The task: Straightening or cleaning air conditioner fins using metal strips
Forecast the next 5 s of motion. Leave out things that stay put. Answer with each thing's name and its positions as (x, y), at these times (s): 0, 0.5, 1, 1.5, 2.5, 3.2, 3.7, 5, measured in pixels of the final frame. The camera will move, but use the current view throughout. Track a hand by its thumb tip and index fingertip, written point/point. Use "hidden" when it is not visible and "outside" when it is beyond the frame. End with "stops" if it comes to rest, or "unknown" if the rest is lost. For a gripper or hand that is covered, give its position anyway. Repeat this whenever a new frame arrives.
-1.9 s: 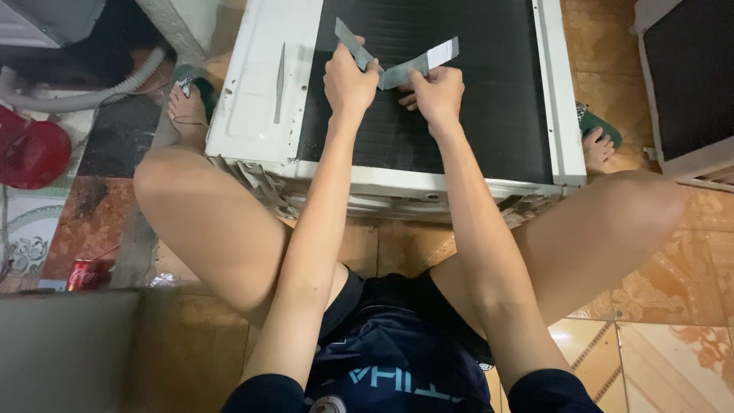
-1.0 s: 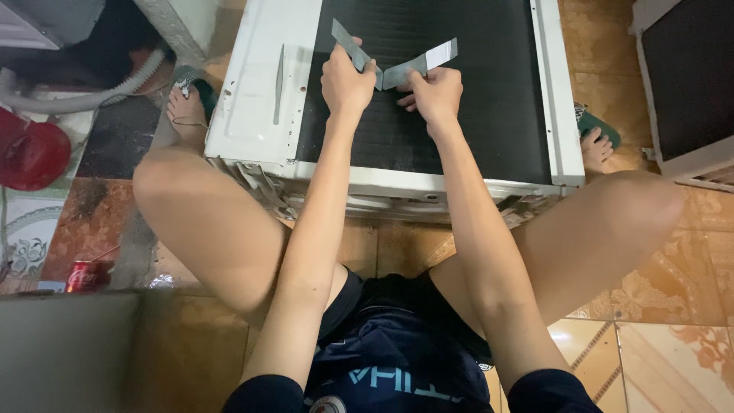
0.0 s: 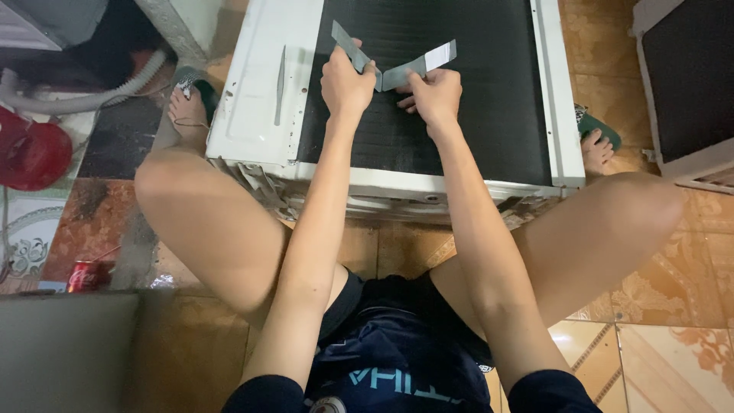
plain gray metal strip: (356, 55) (355, 55) (355, 53) (354, 56) (365, 57) (369, 59) (373, 39) (380, 49)
metal strip with white patch: (420, 65) (417, 66) (417, 66) (426, 64) (438, 63) (443, 59) (454, 39) (444, 55)
left hand: (368, 66)/(357, 44) (367, 67)/(356, 44) (367, 65)/(357, 43) (368, 66)/(355, 44) (383, 64)/(369, 52) (382, 63)/(373, 52) (389, 41)/(361, 45) (389, 58)/(378, 64)
right hand: (410, 75)/(406, 83) (408, 75)/(406, 84) (408, 75)/(406, 82) (416, 73)/(412, 79) (432, 76)/(426, 80) (435, 66)/(431, 75) (434, 51)/(441, 56) (427, 65)/(433, 72)

